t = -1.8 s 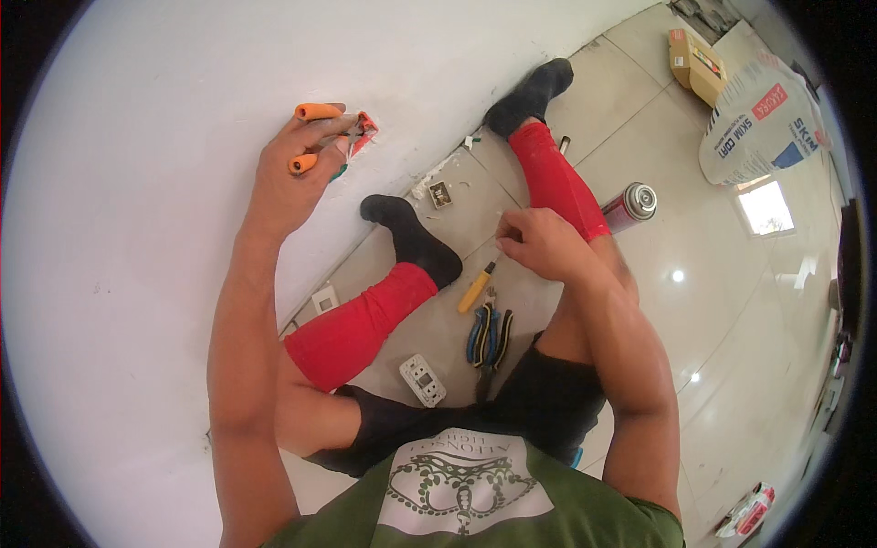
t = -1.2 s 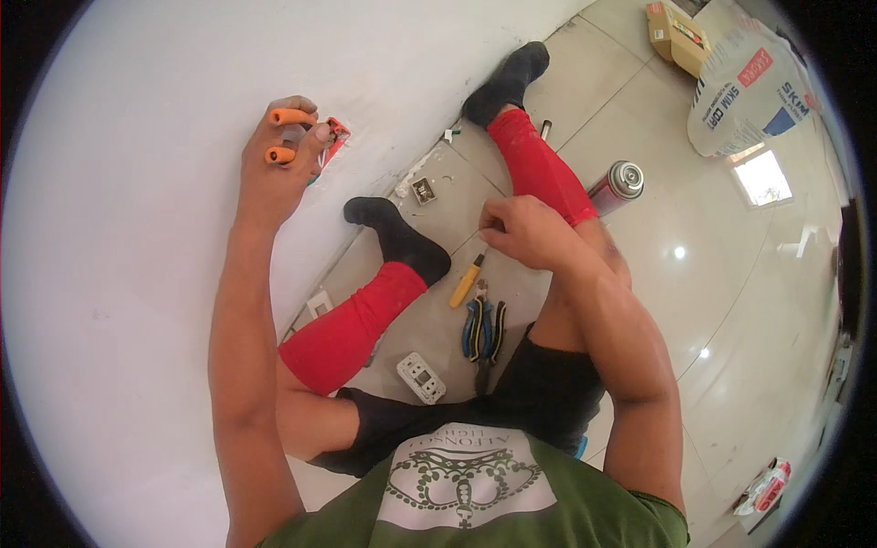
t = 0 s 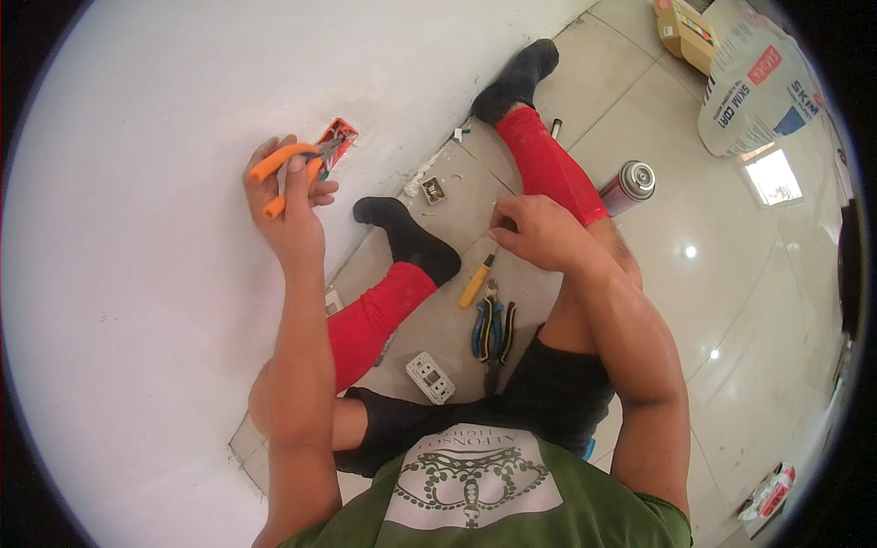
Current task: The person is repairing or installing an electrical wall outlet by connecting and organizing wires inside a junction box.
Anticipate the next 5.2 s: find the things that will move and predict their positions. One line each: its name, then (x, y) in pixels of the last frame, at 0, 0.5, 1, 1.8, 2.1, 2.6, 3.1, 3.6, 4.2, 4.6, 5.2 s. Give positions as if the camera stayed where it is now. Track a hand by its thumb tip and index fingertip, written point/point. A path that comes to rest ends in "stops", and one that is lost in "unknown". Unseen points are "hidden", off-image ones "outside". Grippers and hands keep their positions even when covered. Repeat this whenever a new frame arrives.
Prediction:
orange-handled long-nose pliers: (307, 160) (300, 182) (292, 155) (305, 136) (301, 141) (309, 148) (314, 186) (418, 221) (409, 206) (467, 218) (491, 199)
left hand: (290, 159)/(273, 159) (289, 186)/(294, 176) (294, 141)/(311, 141) (318, 121)/(286, 86) (295, 124)/(295, 91) (312, 136)/(312, 120) (298, 181)/(299, 152) (411, 209)/(413, 201) (423, 216)/(415, 194) (465, 230)/(469, 206) (460, 232)/(464, 220)
right hand: (496, 234)/(502, 229) (500, 233)/(506, 228) (498, 231)/(505, 224) (499, 235)/(503, 231) (496, 232)/(502, 229) (497, 231)/(502, 227) (493, 220)/(499, 215) (505, 232)/(502, 227) (497, 236)/(495, 229) (494, 196)/(499, 191) (504, 187)/(509, 176)

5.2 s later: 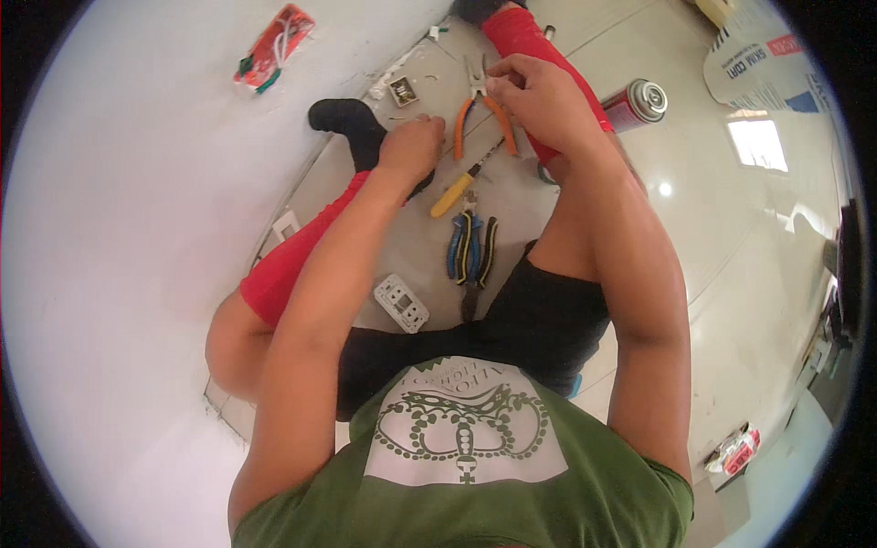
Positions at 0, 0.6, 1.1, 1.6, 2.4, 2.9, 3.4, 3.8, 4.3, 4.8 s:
left hand: (434, 138)/(438, 126) (431, 120)/(425, 113) (301, 53)/(302, 41) (319, 44)/(318, 31) (309, 41)/(306, 30) (287, 26)/(285, 20) stops
right hand: (493, 86)/(497, 76) (496, 86)/(498, 83) (492, 92)/(496, 87) (483, 101)/(488, 91) (482, 103)/(485, 92) (481, 109)/(484, 97) (477, 121)/(482, 110) (474, 125)/(480, 115) (474, 137)/(481, 127) (475, 138)/(479, 129)

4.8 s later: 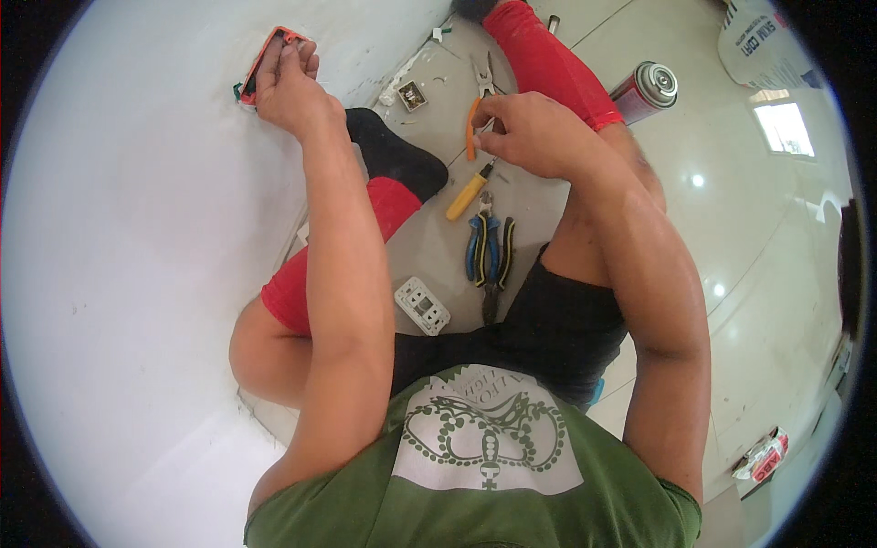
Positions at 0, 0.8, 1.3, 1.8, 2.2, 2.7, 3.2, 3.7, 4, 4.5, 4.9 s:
left hand: (289, 50)/(284, 41) (321, 95)/(314, 79) (316, 90)/(310, 74) (319, 86)/(317, 72) (283, 57)/(283, 54) (282, 46)/(282, 42) (286, 48)/(285, 42) (274, 44)/(279, 40) (279, 44)/(279, 44) (273, 48)/(277, 44) (269, 46)/(274, 45)

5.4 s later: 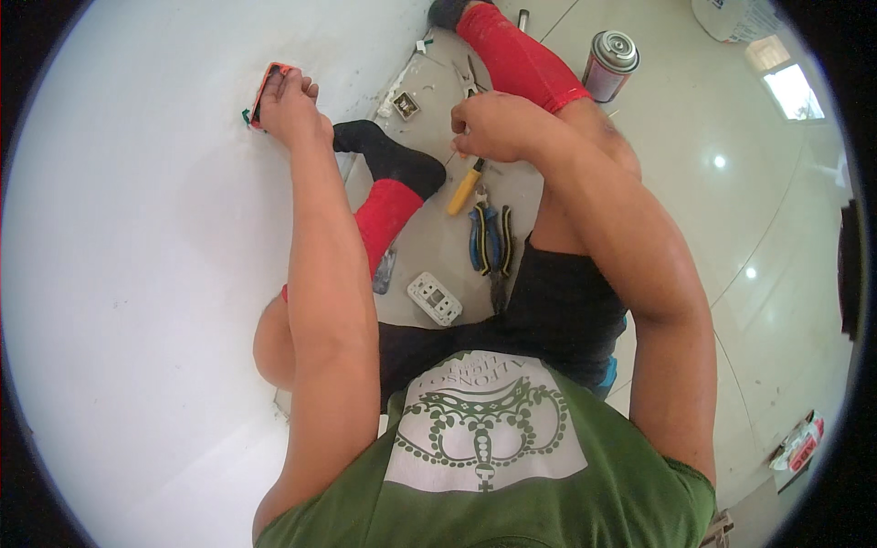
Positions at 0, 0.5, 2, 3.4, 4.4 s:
right hand: (461, 146)/(467, 131) (465, 149)/(475, 139) (470, 155)/(482, 147) stops

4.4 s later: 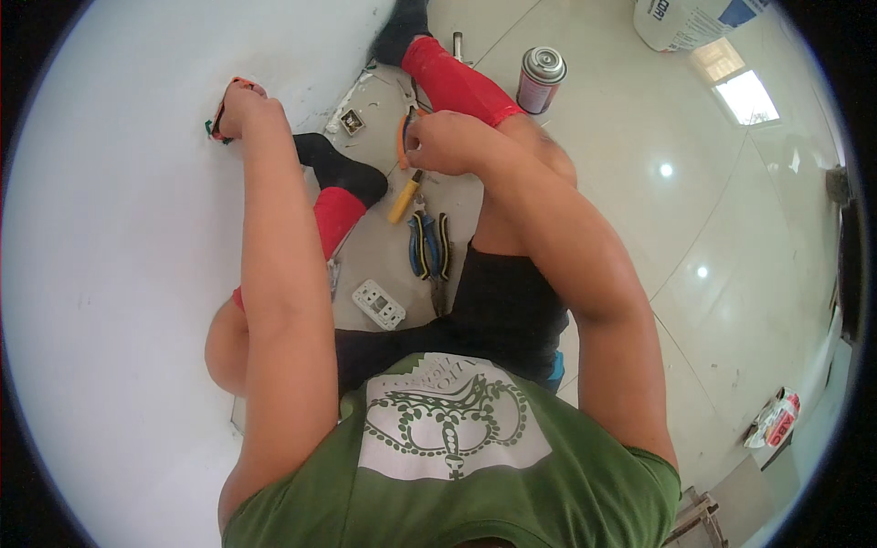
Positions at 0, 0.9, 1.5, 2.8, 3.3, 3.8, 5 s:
left hand: (244, 84)/(239, 98) (260, 90)/(250, 82) (256, 86)/(254, 79) (269, 77)/(271, 68) (269, 78)/(267, 73) (256, 87)/(254, 81) (262, 86)/(261, 79)

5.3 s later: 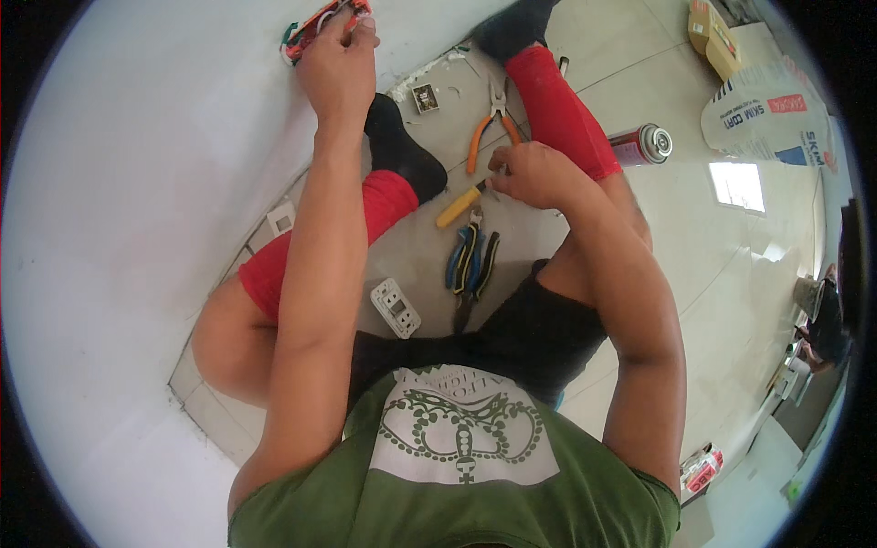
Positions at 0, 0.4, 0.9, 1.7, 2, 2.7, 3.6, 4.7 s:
left hand: (368, 26)/(363, 15) (364, 16)/(357, 14) (343, 27)/(337, 16) (345, 3)/outside (340, 2)/outside (459, 143)/(452, 135) (372, 42)/(377, 47) (357, 14)/(360, 15)
right hand: (494, 184)/(501, 171) (493, 181)/(497, 168) (491, 183)/(496, 168) (492, 180)/(497, 167) (491, 181)/(495, 167) (498, 150)/(505, 142) (509, 133)/(516, 130) (507, 147)/(514, 143)

